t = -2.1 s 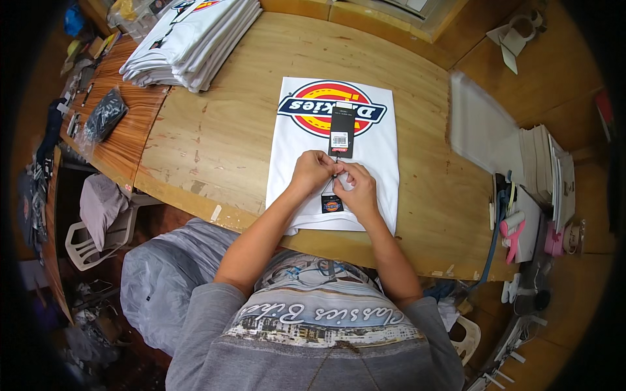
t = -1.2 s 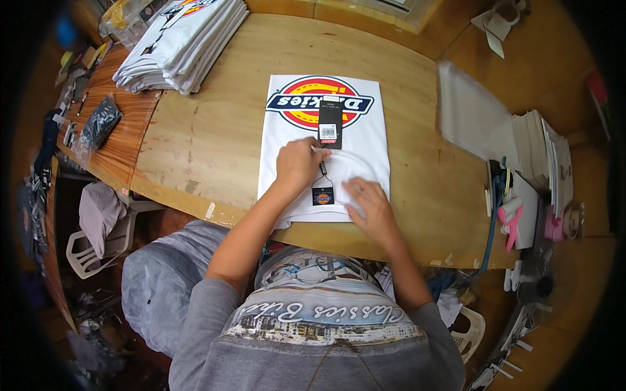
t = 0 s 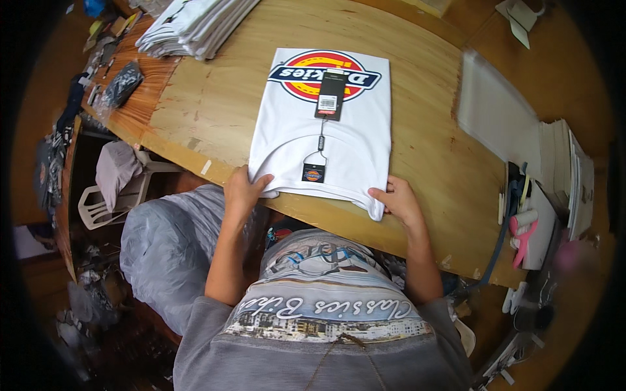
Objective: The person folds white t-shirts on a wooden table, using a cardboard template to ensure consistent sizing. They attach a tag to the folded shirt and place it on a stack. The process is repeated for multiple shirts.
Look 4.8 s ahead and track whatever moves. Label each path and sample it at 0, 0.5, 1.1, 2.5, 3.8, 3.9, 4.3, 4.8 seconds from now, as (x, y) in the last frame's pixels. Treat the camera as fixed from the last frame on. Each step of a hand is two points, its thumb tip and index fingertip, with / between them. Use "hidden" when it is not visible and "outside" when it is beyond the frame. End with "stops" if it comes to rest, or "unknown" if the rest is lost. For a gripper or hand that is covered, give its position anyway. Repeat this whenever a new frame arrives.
small white thread snips: (501, 207) (501, 207) (490, 194) (403, 206) (387, 205) (387, 205) (401, 194) (480, 188)
left hand: (269, 178)/(251, 174) (342, 208)/(343, 198) (367, 215)/(371, 205) (377, 195)/(373, 190) (358, 194)/(361, 190) (359, 193)/(361, 189) (356, 198)/(357, 199) (244, 174)/(235, 170)
right hand: (369, 190)/(371, 185) (461, 190)/(470, 182) (486, 195)/(495, 186) (389, 197)/(396, 180) (385, 204)/(384, 195) (382, 206)/(382, 195) (395, 195)/(395, 182) (386, 193)/(391, 176)

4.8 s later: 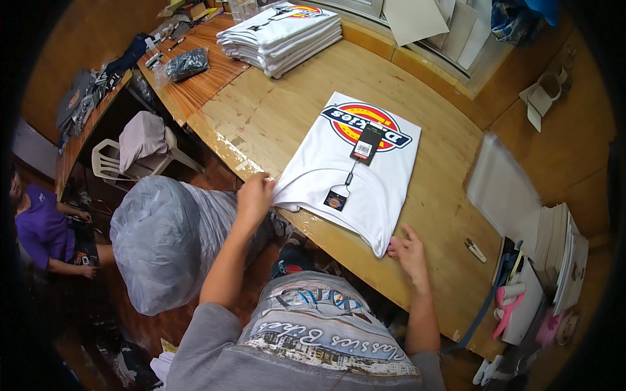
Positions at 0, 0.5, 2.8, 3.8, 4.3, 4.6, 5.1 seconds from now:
folded white Dickies shirt with tags: (354, 168) (361, 169) hidden hidden hidden (274, 21) (274, 21)
white sleeveless Dickies shirt: hidden hidden (354, 383) outside outside outside (295, 381)
left hand: (274, 183)/(267, 178) (305, 192)/(288, 174) (278, 261)/(290, 266) outside (269, 384)/(280, 382) (256, 360)/(265, 365) outside
right hand: (391, 239)/(399, 227) (390, 229)/(386, 223) (325, 353)/(328, 356) outside outside outside outside

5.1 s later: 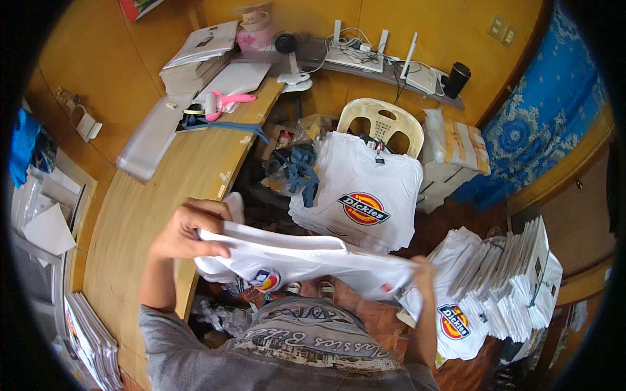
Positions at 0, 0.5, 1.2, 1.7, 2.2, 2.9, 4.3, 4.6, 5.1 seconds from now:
white sleeveless Dickies shirt: (308, 266) (359, 245) (326, 254) (239, 319) (159, 266) (117, 223) (183, 247) stops
left hand: (232, 260)/(221, 244) (262, 156)/(261, 150) (195, 314)/(182, 313) outside unknown
right hand: (410, 271)/(411, 264) (493, 229)/(494, 222) (454, 175)/(451, 170) (373, 103)/(362, 104) (229, 35)/(222, 29) (218, 59)/(210, 57) (226, 153)/(217, 147) (219, 158)/(211, 150) (207, 127)/(203, 124)

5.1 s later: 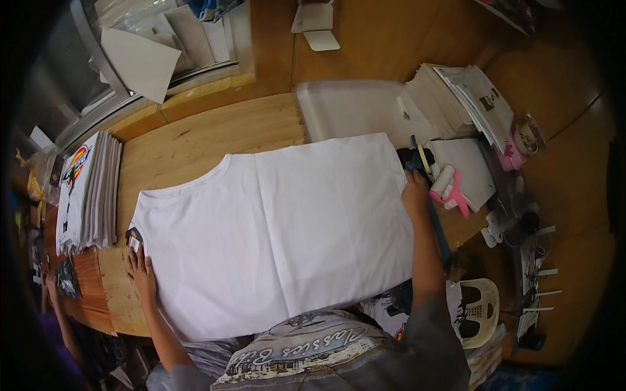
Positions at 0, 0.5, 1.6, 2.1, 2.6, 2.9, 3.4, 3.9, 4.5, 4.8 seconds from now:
white sleeveless Dickies shirt: (274, 235) (274, 235) (268, 233) (267, 231) (265, 230) (258, 240) (262, 238) (262, 245) (275, 233) (276, 224)
small white thread snips: (403, 108) (398, 104) (255, 136) (240, 152) (246, 156) (261, 111) stops
left hand: (146, 258)/(139, 247) (170, 205)/(169, 195) (224, 157)/(225, 155) (225, 157)/(226, 156) (222, 154)/(223, 154) (164, 184)/(168, 180) (145, 200)/(138, 195) (138, 271)/(125, 263) (146, 231)/(139, 219) (145, 224)/(138, 211)
right hand: (411, 182)/(409, 172) (408, 119)/(406, 112) (268, 138)/(264, 130) (244, 159)/(247, 150) (245, 159)/(248, 150) (287, 121)/(285, 106) (380, 139)/(383, 131) (379, 136)/(382, 125) (356, 168)/(364, 153) (343, 151)/(351, 138)

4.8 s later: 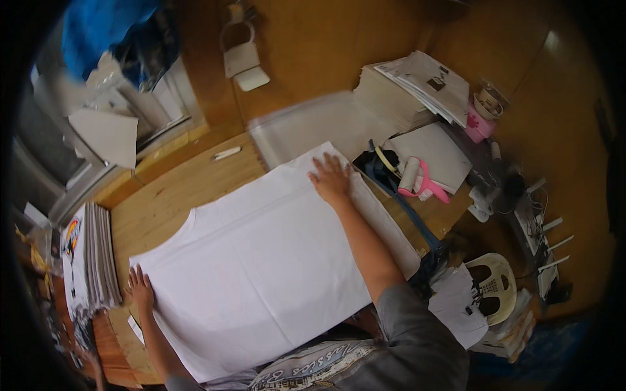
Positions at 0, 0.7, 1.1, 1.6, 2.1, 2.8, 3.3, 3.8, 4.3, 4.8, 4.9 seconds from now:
white sleeveless Dickies shirt: (269, 269) (269, 269) (269, 269) (269, 269) (269, 269) (269, 269) (269, 269) (269, 269) (258, 259) (262, 279) (261, 277)
brown cardboard sheet: hidden hidden hidden (380, 58) (257, 262) (194, 306) (181, 305) (180, 303) (183, 307) stops
left hand: (145, 277)/(137, 266) (210, 322)/(194, 313) (208, 323)/(193, 314) (237, 306)/(220, 295) (263, 309)/(251, 288) (169, 341)/(158, 337) (188, 348)/(177, 343) (191, 350)/(178, 343) (197, 286)/(187, 278) (205, 287)/(208, 271) (204, 286)/(208, 272)
right hand: (310, 174)/(316, 159) (418, 110)/(421, 104) (425, 88)/(423, 89) (406, 63)/(402, 62) (314, 222)/(320, 201) (248, 274)/(247, 256) (230, 273)/(231, 249) (232, 262)/(227, 238) (208, 202)/(206, 190) (240, 255)/(231, 255) (265, 220)/(259, 218)

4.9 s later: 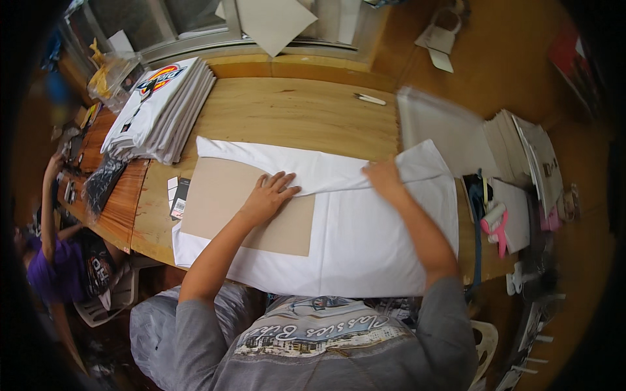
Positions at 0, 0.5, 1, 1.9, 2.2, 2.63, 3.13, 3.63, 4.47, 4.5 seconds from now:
white sleeveless Dickies shirt: (328, 220) (329, 225) (334, 223) (338, 223) (341, 224) (334, 228) (338, 213) (340, 206) (316, 202) (318, 199)
left hand: (284, 197)/(297, 187) (295, 196)/(297, 188) (297, 195)/(299, 191) (291, 198)/(294, 193) (279, 247)/(283, 221) (265, 290)/(278, 285) (288, 219)/(283, 212) (291, 200)/(285, 196) (296, 191)/(294, 178) (296, 188)/(295, 177)
right hand: (371, 173)/(365, 169) (435, 223)/(437, 213) (432, 193)/(440, 184) (433, 184)/(446, 166) (474, 231)/(477, 221) (437, 300)/(441, 292) (453, 231)/(457, 229) (454, 214)/(461, 215) (304, 224)/(304, 201) (300, 223)/(300, 199)

